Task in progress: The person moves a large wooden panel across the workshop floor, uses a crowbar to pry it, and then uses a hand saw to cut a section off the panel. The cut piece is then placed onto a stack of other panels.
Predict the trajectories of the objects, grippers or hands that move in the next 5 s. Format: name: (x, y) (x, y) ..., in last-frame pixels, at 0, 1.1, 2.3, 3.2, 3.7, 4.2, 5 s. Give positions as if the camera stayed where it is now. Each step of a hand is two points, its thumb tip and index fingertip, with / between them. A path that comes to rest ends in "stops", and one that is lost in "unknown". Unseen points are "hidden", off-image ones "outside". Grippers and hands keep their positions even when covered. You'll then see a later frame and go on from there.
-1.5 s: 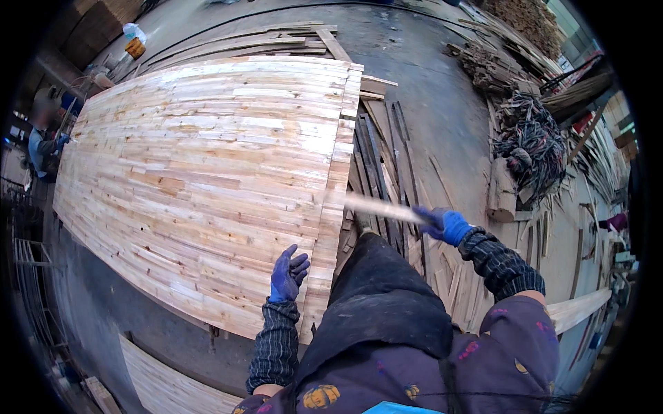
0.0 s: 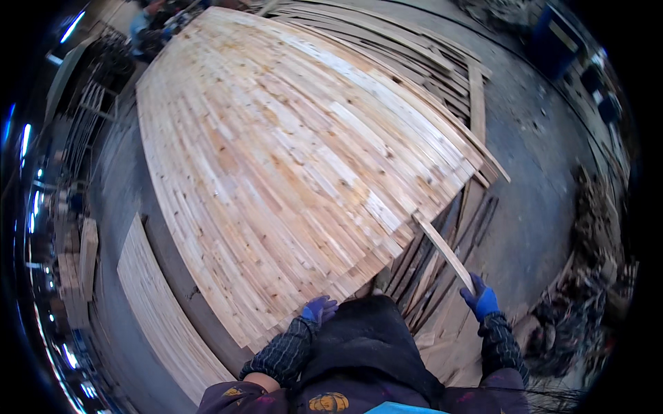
thin wooden stick: (446, 253) (353, 250) (362, 267) (369, 257) (388, 289) (404, 296) (465, 226)
large glossy wooden panel: (264, 145) (243, 168) (245, 151) (243, 152) (258, 145) (264, 136) (264, 136)
left hand: (324, 297)/(330, 297) (250, 331)/(253, 330) (243, 335)/(246, 332) (252, 327)/(257, 328) (252, 329)/(255, 328) (255, 332)/(264, 334) (271, 324)/(277, 321)
right hand: (465, 291)/(474, 275) (343, 261)/(347, 260) (348, 268)/(347, 267) (353, 288)/(355, 284) (374, 308)/(380, 307) (387, 312)/(390, 314) (444, 246)/(460, 243)

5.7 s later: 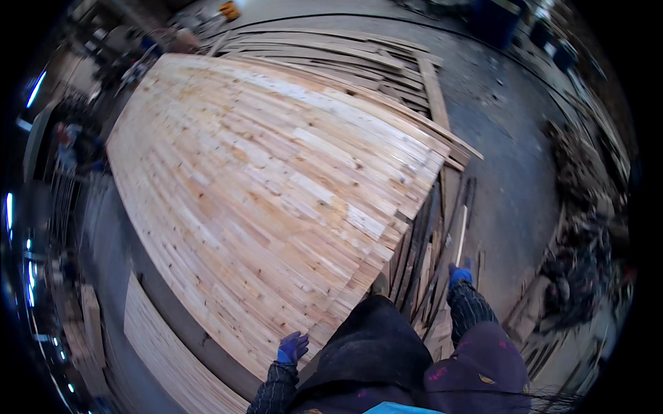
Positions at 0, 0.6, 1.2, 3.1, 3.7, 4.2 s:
large glossy wooden panel: (238, 174) (186, 208) hidden (222, 107) stops
left hand: (296, 337)/(299, 333) (290, 380)/(271, 374) outside (177, 379)/(177, 377) (134, 319)/(137, 318) (138, 321)/(142, 321)
right hand: (451, 265)/(463, 261) (347, 282)/(363, 258) unknown

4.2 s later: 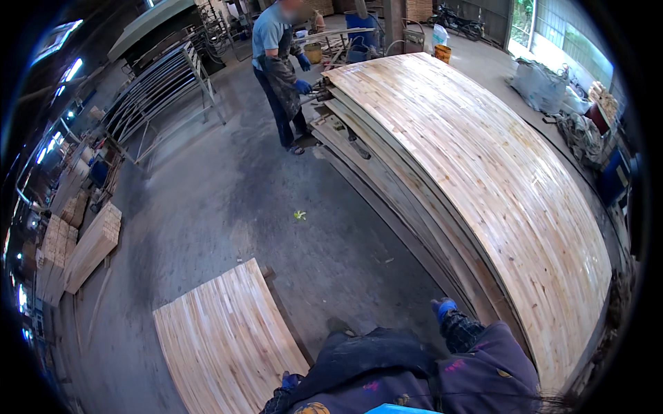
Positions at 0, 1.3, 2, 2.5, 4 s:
left hand: (293, 368)/(299, 369) (286, 328)/(284, 325) (287, 328)/(283, 326) (277, 327)/(274, 327) (252, 224)/(261, 219)
right hand: (433, 301)/(443, 299) (414, 289)/(420, 292) (429, 289)/(436, 289) (462, 248)/(462, 252) (407, 197)/(386, 204)

